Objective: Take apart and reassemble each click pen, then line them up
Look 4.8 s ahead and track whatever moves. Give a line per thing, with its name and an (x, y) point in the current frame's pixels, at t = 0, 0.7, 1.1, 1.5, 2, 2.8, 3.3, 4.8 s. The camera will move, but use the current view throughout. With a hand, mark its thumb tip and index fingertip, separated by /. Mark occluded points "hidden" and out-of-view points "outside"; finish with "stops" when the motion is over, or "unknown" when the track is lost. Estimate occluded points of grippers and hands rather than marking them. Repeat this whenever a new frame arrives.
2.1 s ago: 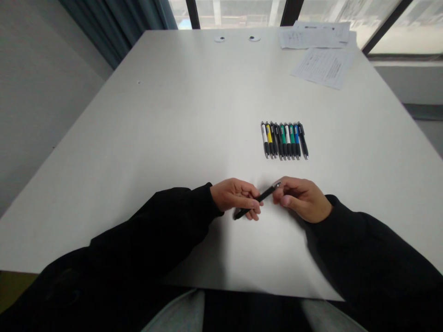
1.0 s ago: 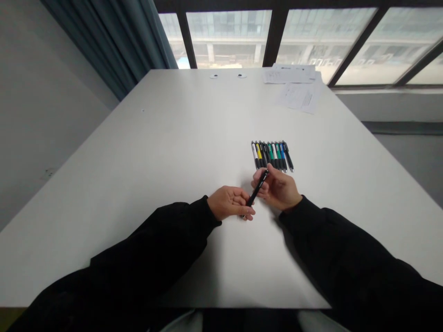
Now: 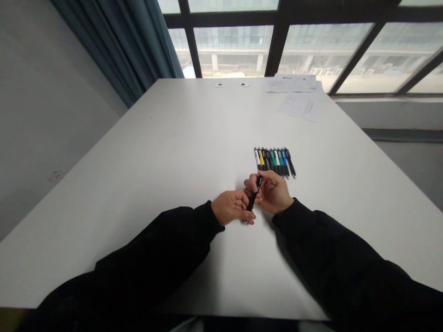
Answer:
black click pen: (253, 196) (245, 164) (251, 160) (254, 156) (254, 152) (253, 154) (251, 154) (199, 162)
yellow click pen: (262, 162) (262, 162) (262, 162) (262, 162) (262, 160) (261, 160) (259, 160) (208, 167)
green click pen: (274, 163) (274, 163) (274, 163) (274, 163) (273, 162) (272, 163) (270, 163) (220, 169)
green click pen: (282, 163) (282, 163) (282, 163) (282, 163) hidden hidden hidden (271, 165)
left hand: (257, 218)/(247, 208) (245, 170)/(242, 169) (253, 166)/(248, 163) (264, 167)/(260, 165) (279, 185)/(281, 162) (280, 184)/(281, 158) (281, 183)/(282, 158) (221, 192)/(228, 164)
right hand: (260, 168)/(258, 190) (266, 192)/(269, 199) (265, 191)/(270, 200) (287, 168)/(285, 168) (279, 165)/(274, 155) (279, 165)/(277, 153) (280, 166)/(278, 152) (270, 169)/(275, 151)

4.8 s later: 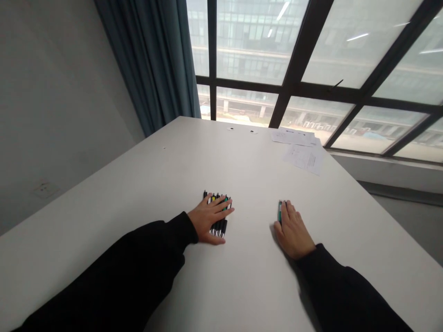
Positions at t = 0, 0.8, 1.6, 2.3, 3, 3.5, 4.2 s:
green click pen: (280, 218) (234, 216) stops
left hand: (222, 244)/(234, 210) (226, 243)/(236, 207) (225, 245)/(238, 219) stops
right hand: (278, 222)/(283, 202) (232, 221)/(238, 199) (243, 231)/(240, 217) (244, 228)/(241, 219) (243, 229)/(239, 218) (244, 228)/(241, 215) (245, 228)/(242, 222)

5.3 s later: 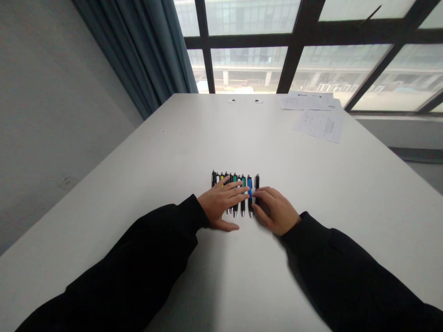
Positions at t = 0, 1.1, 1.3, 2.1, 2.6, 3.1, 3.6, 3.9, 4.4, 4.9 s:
left hand: (238, 229)/(251, 197) (252, 215)/(254, 202) (251, 215)/(256, 201) (253, 214)/(256, 202) (250, 213)/(257, 195) (257, 325)/(267, 267) (254, 324)/(265, 264) (259, 324)/(266, 262) (260, 316)/(271, 255) (260, 316)/(271, 256)
right hand: (256, 206)/(252, 198) (261, 204)/(257, 200) (261, 203)/(256, 198) (260, 202)/(257, 197) (257, 199)/(252, 194) (318, 300)/(300, 262) (320, 323)/(301, 267) (310, 315)/(292, 261) (295, 307)/(281, 253) (289, 296)/(279, 249)

